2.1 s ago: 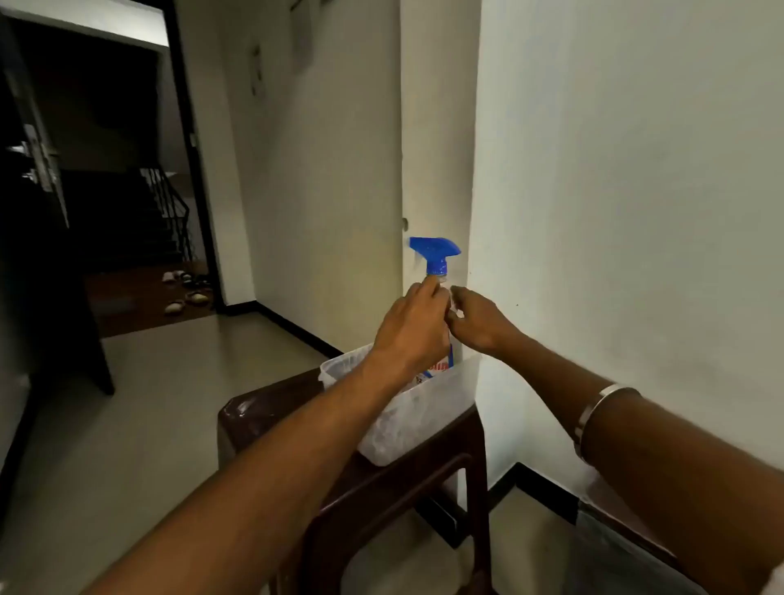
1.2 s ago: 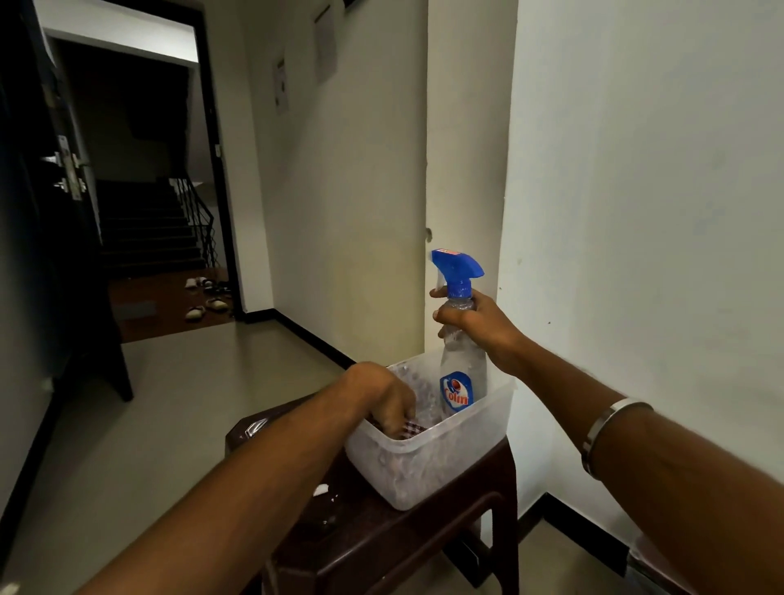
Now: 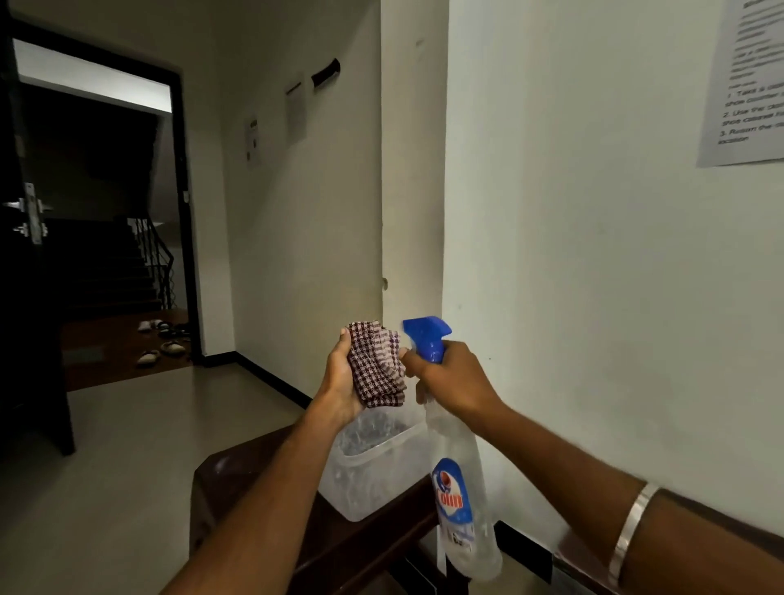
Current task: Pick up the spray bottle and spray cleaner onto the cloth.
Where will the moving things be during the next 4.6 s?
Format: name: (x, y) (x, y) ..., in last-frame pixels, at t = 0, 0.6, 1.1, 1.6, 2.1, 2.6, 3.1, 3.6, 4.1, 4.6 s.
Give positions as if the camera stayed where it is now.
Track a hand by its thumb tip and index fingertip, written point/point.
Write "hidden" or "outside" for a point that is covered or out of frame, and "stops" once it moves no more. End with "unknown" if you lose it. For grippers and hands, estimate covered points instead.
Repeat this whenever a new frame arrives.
clear spray bottle with blue trigger head: (450, 448) (453, 457) (462, 474) (477, 482) (468, 508) (490, 504) (481, 526) (495, 512) (476, 432) (429, 320)
maroon and white checkered cloth: (376, 364) (389, 376) (386, 376) (390, 371) (390, 367) (387, 366) (385, 365) (385, 368) (372, 370) (361, 378)
left hand: (346, 331)/(383, 341) (363, 344)/(401, 353) (360, 342)/(397, 353) (362, 339)/(398, 347) (365, 338)/(403, 347) (360, 335)/(395, 341) (358, 335)/(393, 341) (355, 339)/(388, 344) (342, 340)/(377, 347) (338, 347)/(370, 359)
right hand: (403, 351)/(411, 366) (405, 362)/(412, 369) (405, 380)/(414, 389) (426, 383)/(433, 389) (408, 410)/(419, 420) (434, 403)/(443, 411) (419, 427)/(429, 428) (435, 414)/(445, 419) (427, 352)/(434, 361) (397, 254)/(406, 260)

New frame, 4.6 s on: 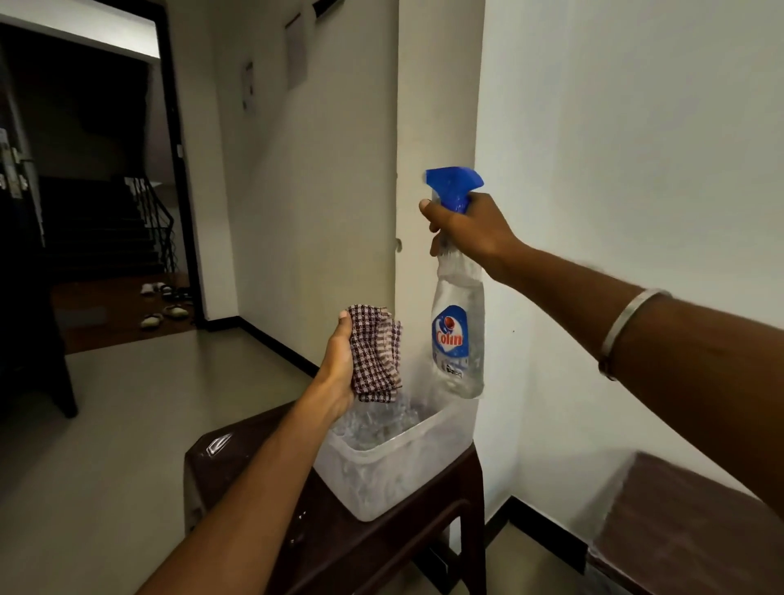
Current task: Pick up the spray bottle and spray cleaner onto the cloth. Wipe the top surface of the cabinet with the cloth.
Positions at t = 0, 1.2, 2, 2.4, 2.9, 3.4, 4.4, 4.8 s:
clear spray bottle with blue trigger head: (458, 287) (426, 355) (434, 354) (434, 354) (434, 354) hidden hidden hidden
maroon and white checkered cloth: (375, 353) (360, 362) (468, 346) (639, 399) outside outside outside outside
left hand: (347, 317)/(385, 331) (332, 325)/(366, 337) (475, 318)/(489, 318) (653, 360)/(683, 378) outside outside outside outside
right hand: (423, 202)/(432, 211) (394, 296)/(404, 299) (477, 328)/(477, 321) (629, 379)/(637, 361) outside outside outside outside

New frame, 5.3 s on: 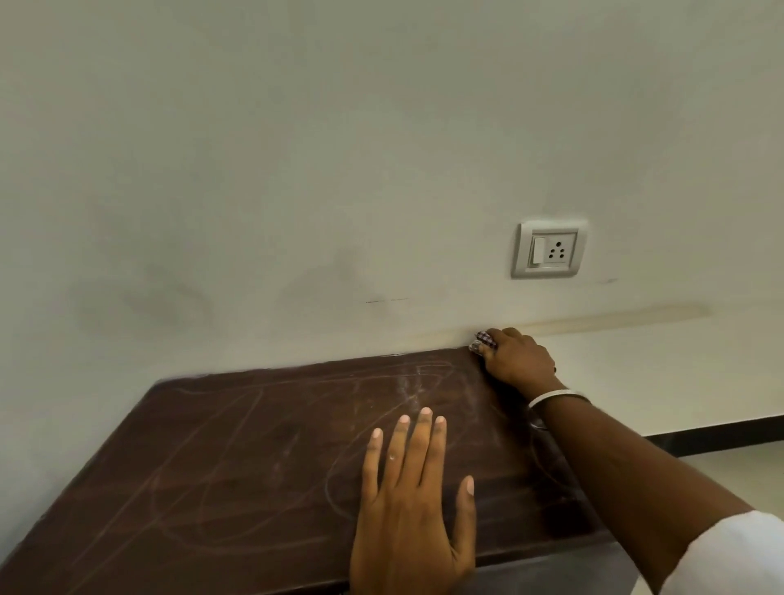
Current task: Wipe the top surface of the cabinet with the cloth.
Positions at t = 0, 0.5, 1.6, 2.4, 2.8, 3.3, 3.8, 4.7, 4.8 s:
maroon and white checkered cloth: (486, 346) (498, 347) (477, 356) (473, 370) (489, 375) (506, 379) (518, 392) (530, 414) (512, 426)
left hand: (467, 487)/(443, 427) (467, 484)/(441, 426) (465, 481)/(439, 427) (457, 476)/(433, 426) (459, 477)/(435, 429) (457, 477)/(432, 428) stops
right hand: (479, 342)/(487, 332) (488, 344)/(498, 334) (472, 354)/(475, 330) (469, 371)/(467, 346) (487, 374)/(485, 348) (506, 381)/(506, 354) (520, 394)/(518, 365) (524, 420)/(524, 382) (509, 432)/(505, 390)

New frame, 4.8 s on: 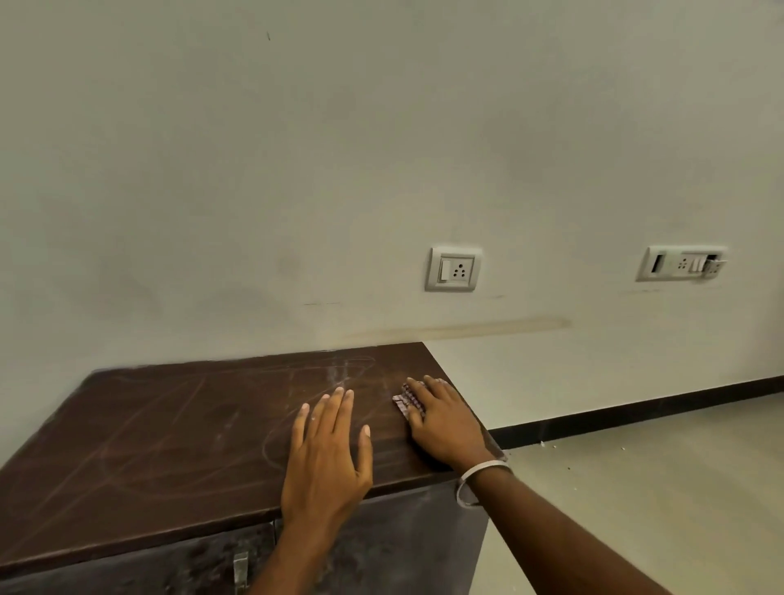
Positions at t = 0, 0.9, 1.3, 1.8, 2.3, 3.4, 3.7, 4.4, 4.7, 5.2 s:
maroon and white checkered cloth: (413, 400) (452, 417) (403, 433) (419, 432) (389, 431) (381, 408) (357, 410) (349, 396) (399, 379) (359, 378)
left hand: (364, 430)/(348, 398) (350, 438)/(335, 406) (320, 443)/(304, 411) (309, 447)/(294, 417) (308, 445)/(293, 414) (315, 443)/(296, 413) (315, 444)/(295, 410) stops
right hand: (410, 404)/(410, 374) (451, 419)/(455, 389) (395, 440)/(401, 403) (408, 438)/(418, 402) (384, 438)/(390, 402) (373, 415)/(379, 383) (352, 417)/(358, 382) (342, 403)/(347, 371) (394, 385)/(401, 360) (353, 383)/(359, 356)

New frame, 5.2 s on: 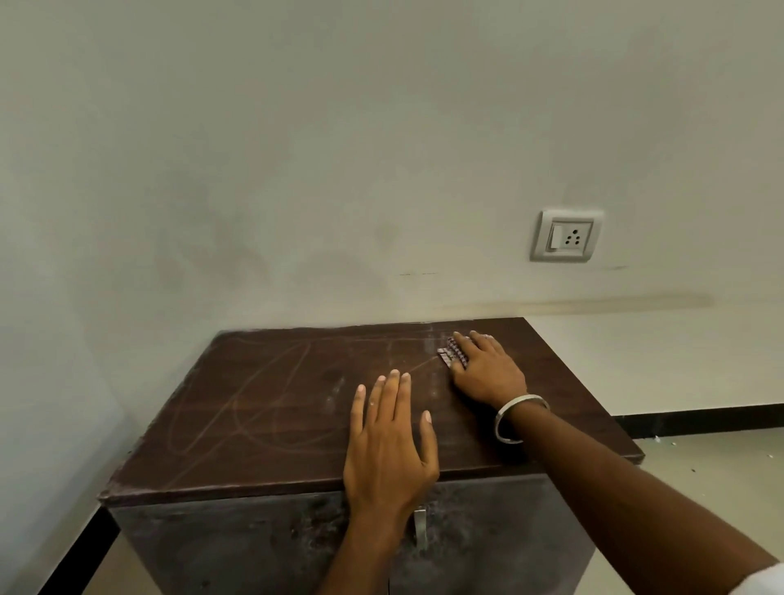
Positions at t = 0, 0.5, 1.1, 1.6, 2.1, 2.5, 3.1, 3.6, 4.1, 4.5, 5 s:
maroon and white checkered cloth: (459, 352) (447, 343) (456, 334) (476, 327) (410, 329) (445, 324) (457, 327) (402, 345) (459, 349) (404, 373) (415, 387)
left hand: (426, 415)/(406, 378) (428, 414)/(409, 379) (429, 417)/(411, 381) (429, 416)/(413, 381) (430, 418)/(413, 382) (432, 418)/(415, 382) (430, 418)/(413, 383) (426, 418)/(408, 380) (394, 417)/(378, 380) stops
right hand: (455, 357)/(459, 330) (441, 349)/(445, 322) (451, 340)/(459, 323) (470, 333)/(477, 318) (403, 336)/(411, 312) (433, 330)/(442, 308) (450, 333)/(458, 311) (395, 356)/(400, 327) (447, 358)/(455, 331) (396, 386)/(403, 351) (403, 400)/(410, 363)

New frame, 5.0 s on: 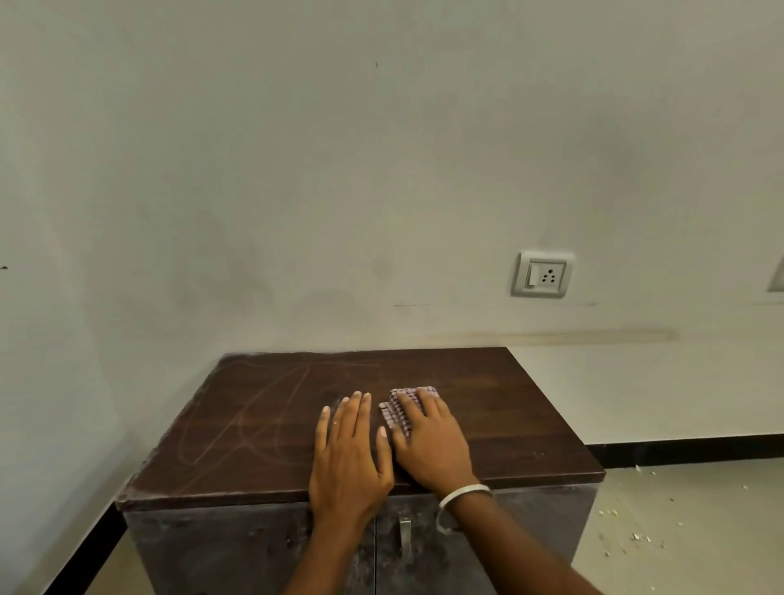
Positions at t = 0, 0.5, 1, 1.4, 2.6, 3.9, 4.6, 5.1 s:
maroon and white checkered cloth: (404, 407) (441, 411) (426, 428) (408, 437) (374, 437) (323, 412) (328, 390) (400, 366)
left hand: (380, 432)/(367, 403) (379, 432)/(365, 403) (376, 432)/(363, 403) (370, 431)/(361, 404) (274, 430)/(259, 407) (280, 430)/(267, 406) stops
right hand: (393, 418)/(400, 386) (426, 424)/(437, 388) (417, 443)/(425, 401) (392, 450)/(402, 411) (360, 455)/(373, 411) (307, 428)/(319, 392) (315, 404)/(325, 371) (389, 374)/(400, 350)

